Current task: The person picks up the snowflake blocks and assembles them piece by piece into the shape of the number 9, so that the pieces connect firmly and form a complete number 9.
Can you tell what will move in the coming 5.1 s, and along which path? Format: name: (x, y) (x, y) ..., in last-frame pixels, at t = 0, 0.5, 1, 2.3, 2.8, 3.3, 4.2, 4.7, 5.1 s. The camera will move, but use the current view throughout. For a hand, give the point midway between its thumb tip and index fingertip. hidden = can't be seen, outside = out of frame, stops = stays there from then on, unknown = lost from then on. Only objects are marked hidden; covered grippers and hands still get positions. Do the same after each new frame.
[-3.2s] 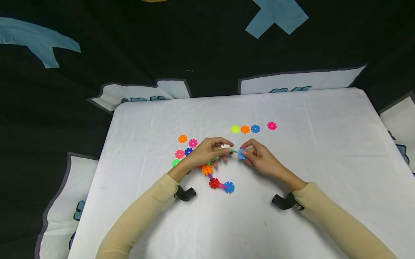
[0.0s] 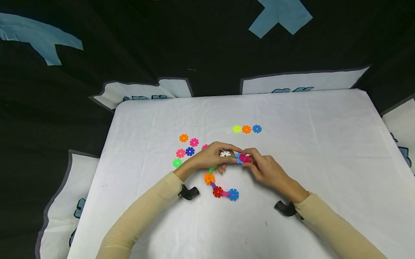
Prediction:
blue snowflake block: (238, 158) (239, 153) (239, 153) (239, 156) (232, 152) stops
pink snowflake block: (245, 158) (248, 159) (248, 158) (247, 159) (239, 155) stops
blue snowflake block: (257, 129) (257, 129) (257, 129) (257, 129) (257, 129) (252, 149) (246, 157) stops
left hand: (234, 157) (233, 152) (233, 153) (234, 155) (229, 152) (228, 148) stops
right hand: (238, 160) (241, 161) (241, 162) (240, 162) (252, 130) (246, 148) (238, 154) stops

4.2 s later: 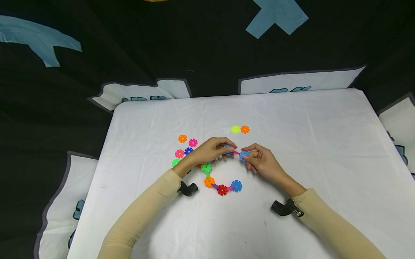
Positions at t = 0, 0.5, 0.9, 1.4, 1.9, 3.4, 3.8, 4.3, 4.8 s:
multicolored snowflake block chain: (207, 168) (206, 168) (206, 169) (206, 169) (208, 168) (205, 175) stops
blue snowflake block: (229, 151) (228, 151) (228, 151) (228, 151) (229, 150) (218, 149) stops
pink snowflake block: (236, 153) (236, 152) (236, 153) (235, 153) (235, 153) (225, 149) stops
blue snowflake block: (244, 156) (244, 156) (244, 156) (243, 156) (242, 156) (232, 150) stops
orange snowflake block: (245, 129) (245, 129) (245, 129) (245, 129) (245, 129) (252, 142) (243, 155) stops
right hand: (237, 154) (237, 153) (237, 154) (237, 152) (236, 152) (246, 142) (236, 155) (235, 157) (235, 158)

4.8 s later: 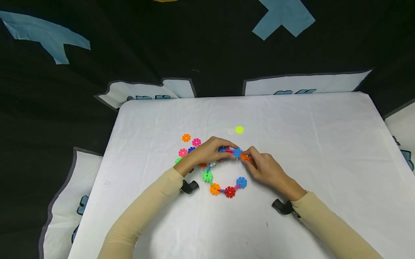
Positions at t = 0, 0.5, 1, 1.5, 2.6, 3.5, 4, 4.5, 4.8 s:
multicolored snowflake block chain: (207, 176) (212, 177) (205, 177) (205, 178) (211, 186) (214, 190) stops
blue snowflake block: (222, 150) (223, 149) (217, 149) (216, 151) hidden (215, 164) (213, 165) stops
pink snowflake block: (230, 151) (231, 149) (222, 149) (221, 151) hidden hidden hidden hidden hidden
blue snowflake block: (237, 153) (238, 152) (230, 151) (229, 151) (227, 150) (224, 152) (222, 152) stops
orange snowflake block: (245, 157) (245, 157) (237, 155) (235, 154) (235, 154) (233, 154) (230, 153) stops
yellow snowflake block: (239, 130) (239, 130) (239, 130) (247, 140) (243, 156) (241, 155) (237, 155) stops
translucent white snowflake block: (230, 131) (230, 131) (230, 131) (230, 131) (230, 131) (230, 131) (230, 131) (232, 131) (244, 139)
right hand: (238, 158) (238, 158) (239, 132) (243, 141) (236, 155) (233, 154) (234, 146) (228, 135) (237, 140)

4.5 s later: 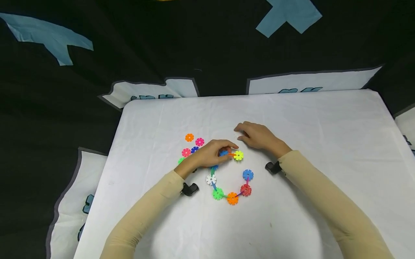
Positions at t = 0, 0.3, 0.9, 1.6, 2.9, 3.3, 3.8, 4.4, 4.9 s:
multicolored snowflake block chain: (218, 194) (218, 193) (218, 192) (220, 194) (222, 193) (225, 194) (235, 197) (252, 200) (251, 203)
blue snowflake block: (214, 167) (214, 167) (215, 166) (215, 165) (218, 165) (218, 168) (218, 173) (225, 186) (224, 187)
blue snowflake block: (224, 153) (224, 153) (226, 153) (226, 151) (228, 151) (226, 153) (225, 162) (225, 173) (226, 174)
translucent white snowflake block: (235, 131) (247, 139) (250, 161) (248, 160) (248, 157) (246, 153) (244, 159) (242, 161) (243, 163)
left hand: (230, 153) (230, 154) (234, 155) (234, 154) (235, 152) (235, 151) (236, 157) (235, 161) (236, 163)
right hand: (232, 135) (240, 140) (246, 161) (245, 163) (243, 159) (249, 171) (246, 163) (246, 158) (248, 168)

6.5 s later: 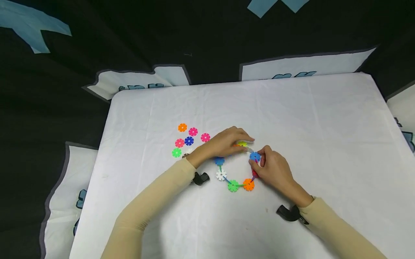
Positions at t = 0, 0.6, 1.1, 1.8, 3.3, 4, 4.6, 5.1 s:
multicolored snowflake block chain: (233, 186) (222, 165) (226, 148) (231, 134) (231, 132) stops
blue snowflake block: (219, 160) (228, 139) (245, 129) (257, 132) stops
pink snowflake block: hidden (235, 137) (252, 132) (261, 138) stops
blue snowflake block: hidden (242, 137) (258, 135) (265, 144) stops
orange snowflake block: hidden (249, 139) (261, 141) hidden hidden hidden hidden hidden
yellow snowflake block: (243, 145) (254, 142) (260, 147) hidden hidden hidden hidden hidden
translucent white snowflake block: (250, 150) (258, 150) (260, 155) (254, 162) (251, 161) stops
left hand: (243, 146) (227, 146) (228, 155) (238, 164) (235, 162) stops
right hand: (248, 158) (253, 149) (254, 156) (250, 163) stops

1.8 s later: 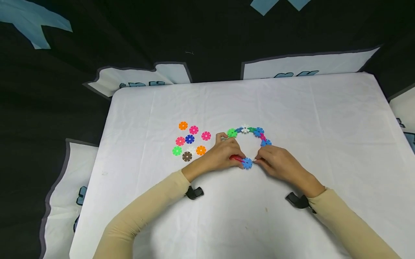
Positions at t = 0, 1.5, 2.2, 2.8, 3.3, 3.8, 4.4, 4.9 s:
translucent white snowflake block: (255, 161) (252, 160) (251, 160) (251, 160) (252, 158) (253, 159) (252, 155) (252, 153)
left hand: (239, 163) (236, 161) (236, 161) (235, 160) (236, 160) (234, 157) (236, 157) (236, 154)
right hand: (251, 162) (250, 161) (249, 161) (248, 161) (249, 160) (252, 158) (249, 156) (254, 148)

